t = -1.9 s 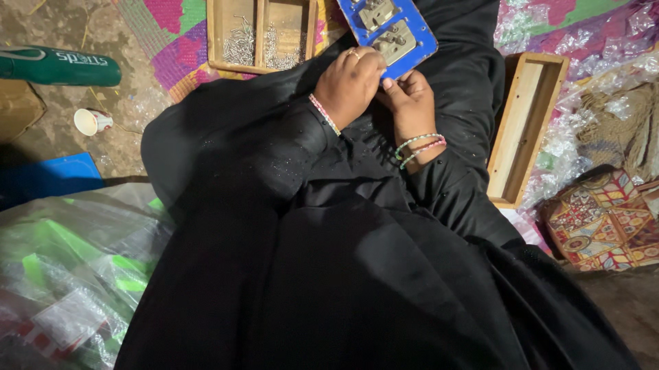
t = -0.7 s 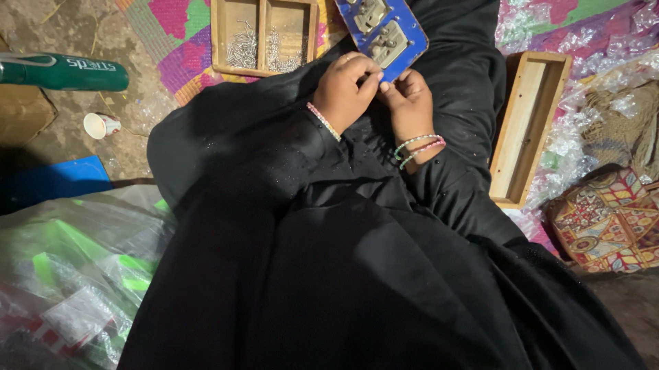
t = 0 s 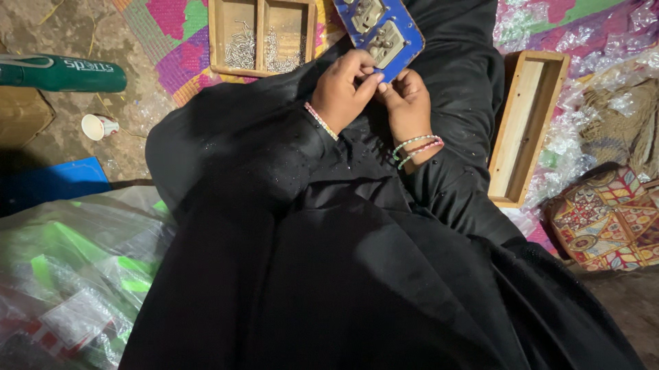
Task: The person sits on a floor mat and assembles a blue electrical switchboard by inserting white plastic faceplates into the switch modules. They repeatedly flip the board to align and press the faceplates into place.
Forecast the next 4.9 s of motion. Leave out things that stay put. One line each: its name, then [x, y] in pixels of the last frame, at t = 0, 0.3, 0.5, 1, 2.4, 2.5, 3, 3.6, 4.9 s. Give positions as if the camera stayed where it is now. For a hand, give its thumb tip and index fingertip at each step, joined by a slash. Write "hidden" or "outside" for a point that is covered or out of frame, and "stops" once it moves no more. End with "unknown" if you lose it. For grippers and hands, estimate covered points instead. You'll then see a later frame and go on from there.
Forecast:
blue switchboard with white switches: [371, 18] [369, 18] [371, 19] [370, 12] [365, 13] [363, 10] [349, 12] [351, 9] [356, 8]
left hand: [376, 75]/[371, 63] [375, 74]/[368, 63] [372, 72]/[368, 61] [376, 73]/[369, 62] [387, 72]/[384, 66] [383, 70]/[374, 64] [365, 62]/[362, 61] [370, 63]/[357, 53] [357, 47]/[350, 42]
right hand: [383, 83]/[385, 76] [381, 83]/[385, 76] [381, 83]/[386, 76] [385, 84]/[388, 76] [389, 82]/[391, 59] [389, 81]/[393, 56] [381, 85]/[387, 55] [382, 82]/[388, 53] [397, 81]/[399, 53]

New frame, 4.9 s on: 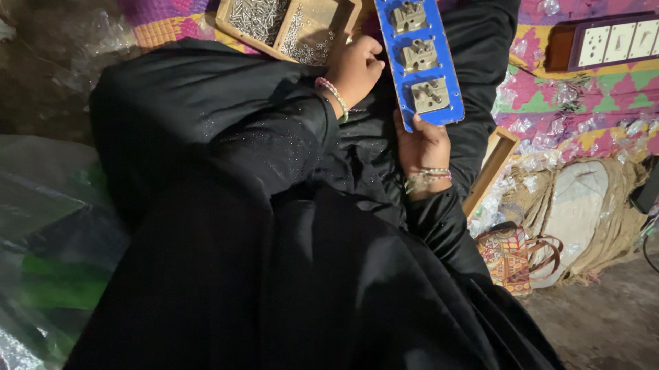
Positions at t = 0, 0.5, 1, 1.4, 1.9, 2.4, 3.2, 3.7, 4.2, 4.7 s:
blue switchboard with white switches: [411, 29] [417, 33] [394, 61] [447, 63] [460, 53] [520, 96] [538, 86] [584, 35] outside outside
two-compartment wooden tray of screws: [288, 21] [288, 21] [288, 21] [288, 21] [288, 21] outside outside outside outside outside
left hand: [382, 60]/[378, 52] [400, 47]/[407, 55] [410, 97]/[418, 69] [428, 121]/[442, 94] outside outside outside outside unknown
right hand: [417, 116]/[425, 91] [420, 133]/[435, 100] [390, 176]/[433, 111] [410, 160]/[485, 109] [426, 142]/[476, 98] [473, 168]/[535, 142] [494, 164]/[557, 140] [506, 103]/[569, 65] unknown

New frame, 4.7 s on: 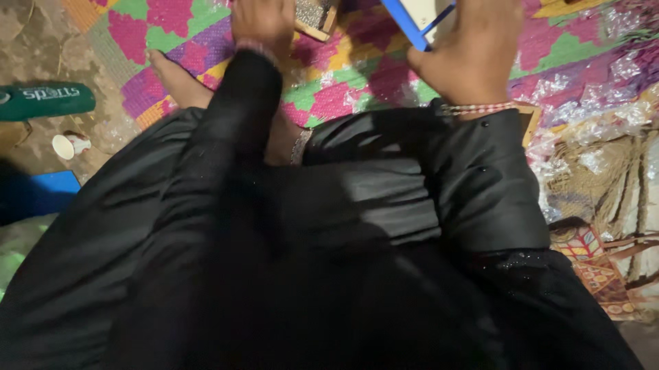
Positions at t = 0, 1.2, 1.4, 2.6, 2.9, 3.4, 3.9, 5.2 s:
blue switchboard with white switches: [422, 12] [335, 23] [311, 49] outside outside [402, 46] [433, 59] [404, 2]
two-compartment wooden tray of screws: [312, 14] [269, 17] stops
left hand: [291, 12]/[286, 14] outside [326, 20]/[320, 19] [339, 33]/[338, 37] [342, 43]/[343, 41] [328, 29]/[324, 30] [337, 85]/[337, 87] [370, 21]/[367, 23]
right hand: [427, 47]/outside [382, 82]/[383, 46] [371, 93]/[362, 56] [361, 73]/[385, 8] [351, 82]/outside [374, 54]/[399, 21] [430, 34]/[427, 34] [453, 41]/[393, 33]

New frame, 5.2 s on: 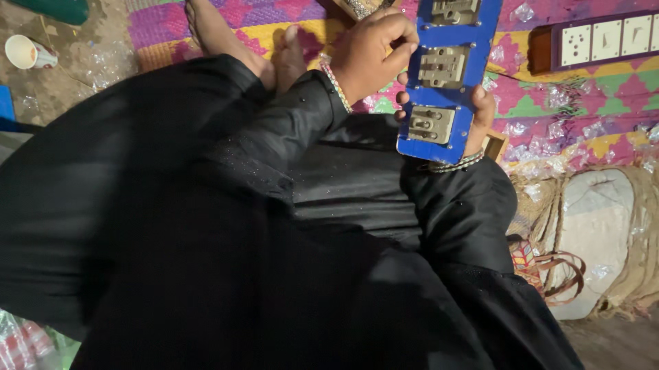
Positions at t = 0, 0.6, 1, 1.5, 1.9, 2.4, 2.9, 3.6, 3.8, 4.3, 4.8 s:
left hand: [411, 47]/[408, 48] [418, 46]/[412, 50] [421, 53]/[418, 48] [420, 52]/[422, 46] [414, 45]/[416, 33] [413, 47]/[413, 33] [415, 48]/[413, 34] [414, 53]/[414, 33] [415, 48]/[415, 31] [415, 44]/[408, 26] [410, 23]/[405, 9]
right hand: [482, 86]/[427, 64] [470, 93]/[422, 67] [479, 89]/[430, 65] [479, 90]/[427, 66] [479, 91]/[426, 65] [477, 92]/[423, 65] [479, 93]/[423, 68] [483, 93]/[423, 70] [485, 94]/[425, 70] [475, 96]/[416, 73] [482, 106]/[415, 82]

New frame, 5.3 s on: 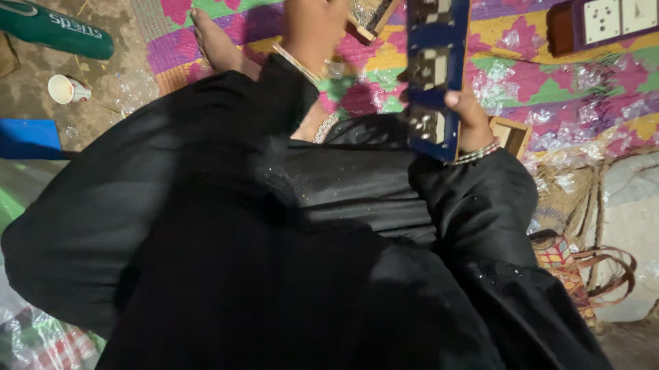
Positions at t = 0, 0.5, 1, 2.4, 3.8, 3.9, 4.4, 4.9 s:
blue switchboard with white switches: [437, 39] [504, 58] [473, 19] [391, 63] [410, 33] [402, 27] [404, 28] [434, 48]
left hand: outside/[337, 7] [319, 48]/[321, 47] [328, 60]/[327, 61] [366, 17]/[364, 9] [358, 14]/[361, 19] [356, 12]/[358, 18] [377, 29]/[376, 39] [340, 44]/[338, 42]
right hand: [448, 97]/[419, 62] [473, 69]/[512, 36] [451, 77]/[516, 16] [409, 112]/[418, 63] [405, 97]/[447, 41] [390, 98]/[440, 27] [377, 71]/outside unknown

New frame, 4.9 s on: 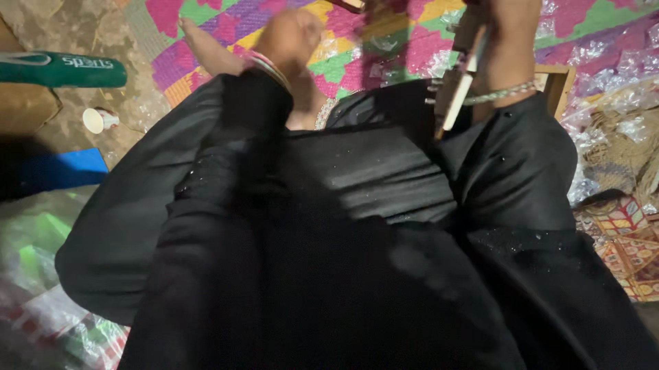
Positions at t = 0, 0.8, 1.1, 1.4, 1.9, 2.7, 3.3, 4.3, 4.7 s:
blue switchboard with white switches: [401, 10] [466, 32] [459, 17] [444, 16] [436, 23] [433, 29] [434, 30] [438, 24] [439, 25]
left hand: [322, 27]/[320, 26] [349, 32]/[350, 27] [350, 36]/[351, 29] [350, 0]/outside outside outside outside outside outside

